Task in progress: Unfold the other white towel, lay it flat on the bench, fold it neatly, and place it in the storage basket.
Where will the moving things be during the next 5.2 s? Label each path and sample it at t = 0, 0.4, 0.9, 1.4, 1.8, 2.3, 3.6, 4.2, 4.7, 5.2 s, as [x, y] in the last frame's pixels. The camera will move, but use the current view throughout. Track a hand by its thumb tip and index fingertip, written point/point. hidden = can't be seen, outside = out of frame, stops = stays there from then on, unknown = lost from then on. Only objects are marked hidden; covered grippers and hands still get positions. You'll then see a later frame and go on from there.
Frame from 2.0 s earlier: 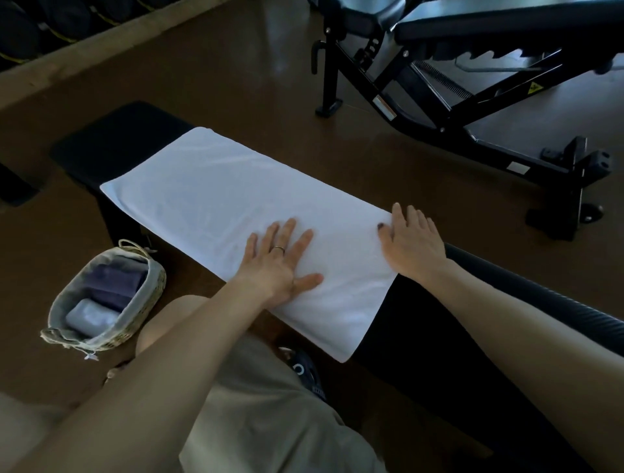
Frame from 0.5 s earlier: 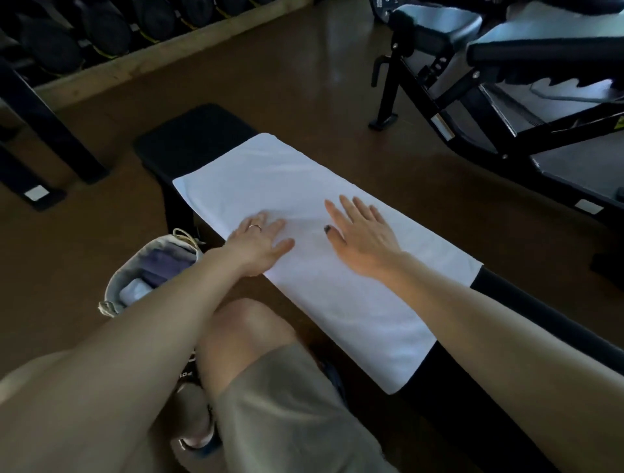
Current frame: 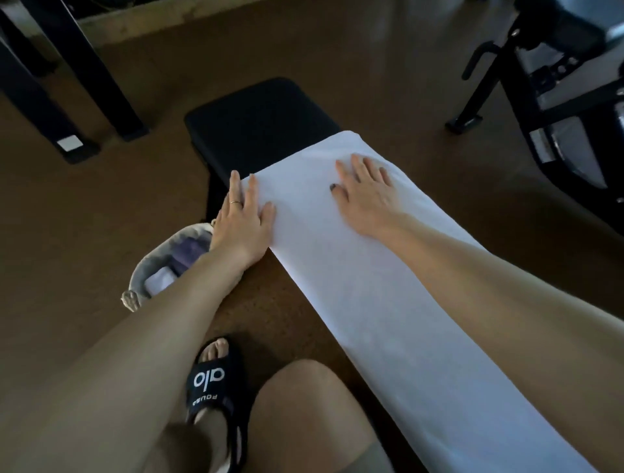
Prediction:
white towel: [385, 297] [384, 284] [386, 288] [406, 276] [429, 312] [438, 328] [376, 246] [341, 226] [344, 225] [344, 220]
left hand: [271, 201]/[253, 176] [266, 190]/[245, 167] [268, 191]/[247, 167] [514, 398]/[481, 341] outside/[514, 470] outside [271, 190]/[276, 186] [230, 184]/[230, 185] [263, 197]/[250, 205] [305, 266]/[299, 253]
right hand: [337, 183]/[341, 161] [338, 146]/[345, 127] [335, 153]/[344, 137] [512, 268]/[513, 283] [584, 345]/[603, 363] [605, 360]/[622, 362] [460, 154]/[454, 141] [359, 127]/[365, 141] [381, 140]/[393, 159] [431, 186]/[445, 204]

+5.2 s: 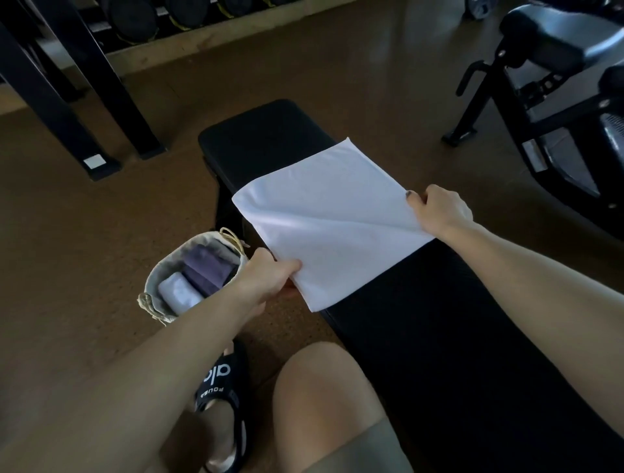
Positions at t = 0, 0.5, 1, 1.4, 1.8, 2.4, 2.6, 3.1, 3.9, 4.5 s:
white towel: [333, 222] [346, 229] [377, 274] [379, 280] [390, 275] [383, 281] [382, 282] [377, 283] [384, 281] [385, 279]
left hand: [299, 262]/[293, 251] [321, 308]/[320, 292] [353, 371]/[346, 351] [335, 356]/[332, 349] [335, 310]/[319, 287] [314, 241]/[287, 230] [298, 236]/[277, 224] [278, 242]/[273, 235] [291, 235]/[284, 230] [294, 222]/[284, 232]
right hand: [411, 191]/[425, 207] [445, 216]/[452, 230] [493, 252]/[499, 259] [385, 281]/[379, 251] [356, 304]/[336, 269] [359, 228]/[348, 207] [359, 221]/[353, 200] [390, 184]/[408, 174] [396, 183]/[398, 184] [405, 168]/[408, 175]

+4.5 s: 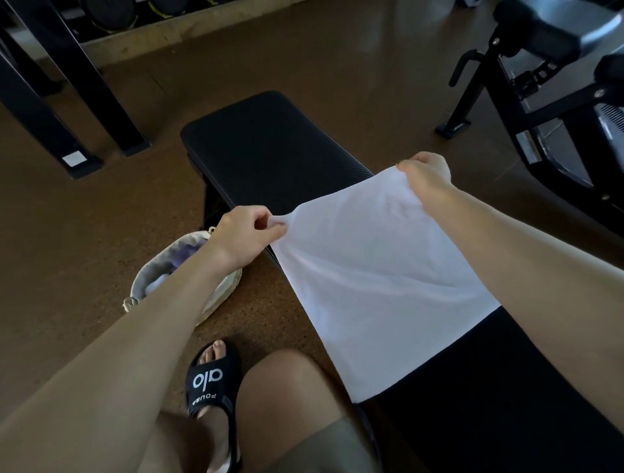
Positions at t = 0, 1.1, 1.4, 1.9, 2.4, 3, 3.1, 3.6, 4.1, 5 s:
white towel: [382, 281] [348, 183] [334, 152] [315, 142] [278, 106] [362, 264] [370, 272] [393, 298] [395, 285] [379, 298]
left hand: [286, 224]/[274, 235] [197, 108]/[211, 119] [172, 89]/[177, 89] [130, 61]/[163, 49] [106, 7]/outside [381, 373]/[385, 372] [390, 396]/[394, 389] [342, 303]/[331, 282] [280, 263]/[271, 247] [266, 274]/[278, 280]
right hand: [402, 164]/[405, 171] [501, 36]/[514, 43] [506, 12]/[524, 20] outside outside [477, 251]/[474, 242] [490, 259]/[488, 250] [436, 303]/[433, 279] [381, 397]/[383, 386] [392, 241]/[400, 215]

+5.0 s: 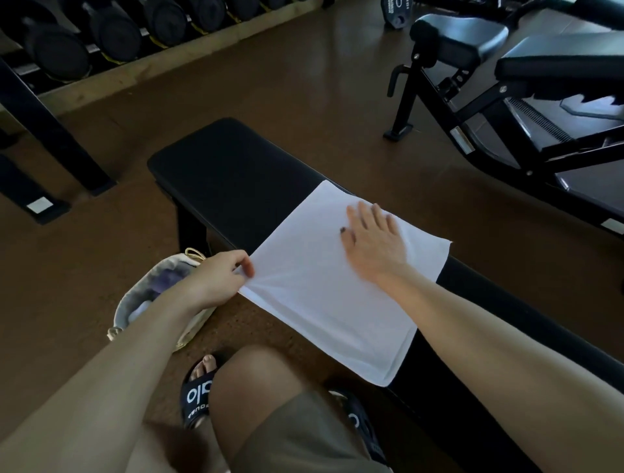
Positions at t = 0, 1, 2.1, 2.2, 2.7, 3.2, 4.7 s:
white towel: [343, 278] [337, 278] [348, 282] [349, 282] [348, 278] [349, 281] [361, 273]
left hand: [241, 271]/[252, 275] [245, 270]/[255, 270] [235, 275]/[245, 272] [238, 285]/[245, 273] [235, 280]/[243, 273] [230, 274]/[248, 270] [262, 238]/[262, 238]
right hand: [346, 228]/[351, 206] [393, 248]/[403, 220] [381, 382]/[376, 377] [388, 382]/[380, 374] [391, 388]/[383, 388] [391, 383]/[385, 389] [455, 325]/[448, 326]

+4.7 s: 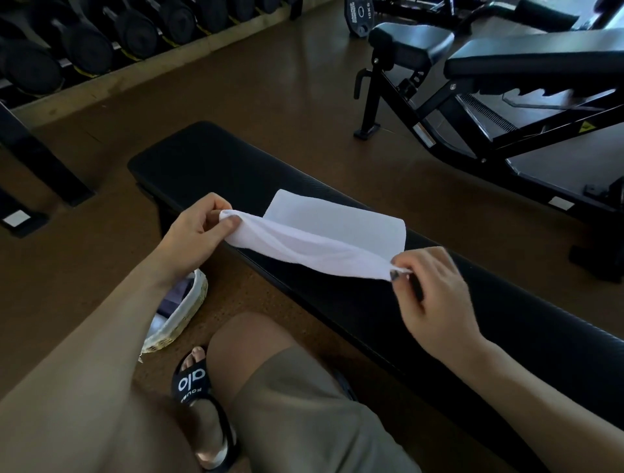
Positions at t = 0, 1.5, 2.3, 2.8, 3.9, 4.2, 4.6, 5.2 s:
left hand: [235, 214]/[235, 215] [268, 202]/[263, 215] [278, 201]/[276, 204] [273, 198]/[272, 200] [275, 236]/[252, 228] [261, 211]/[262, 199] [355, 272]/[349, 251] [365, 280]/[357, 258]
right hand: [398, 269]/[394, 272] [396, 215]/[397, 217] [364, 213]/[364, 214] [363, 207]/[365, 205] [377, 229]/[381, 210] [374, 239]/[379, 226] [374, 240]/[376, 230] [387, 230]/[378, 227]

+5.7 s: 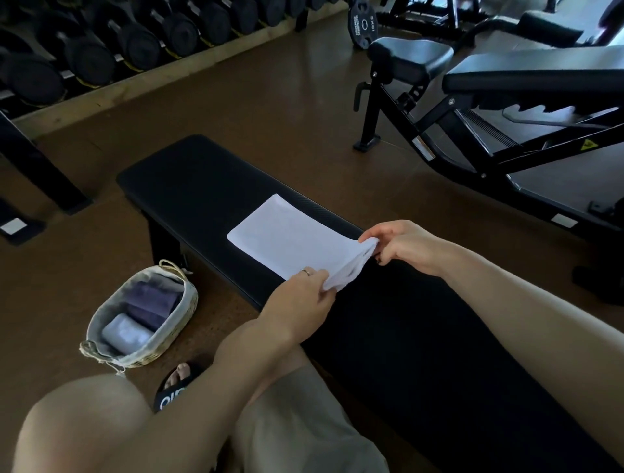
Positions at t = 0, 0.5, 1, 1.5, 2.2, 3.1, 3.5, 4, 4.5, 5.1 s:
white towel: [300, 242] [293, 244] [289, 245] [287, 241] [280, 228] [273, 230] [273, 229] [258, 214] [257, 238] [175, 261]
left hand: [334, 281]/[325, 293] [305, 267]/[301, 288] [289, 273]/[283, 296] [305, 273]/[318, 257] [292, 253]/[284, 246] [263, 253]/[279, 238] [288, 261]/[276, 240] [233, 219]/[233, 218] [223, 237]/[226, 246] [135, 238]/[132, 244]
right hand: [384, 265]/[360, 247] [335, 231]/[340, 237] [328, 233]/[338, 237] [341, 247]/[329, 247] [320, 227]/[314, 225] [310, 221]/[301, 217] [321, 239]/[291, 218] [269, 196]/[276, 196] [268, 227]/[280, 220] [205, 265]/[202, 254]

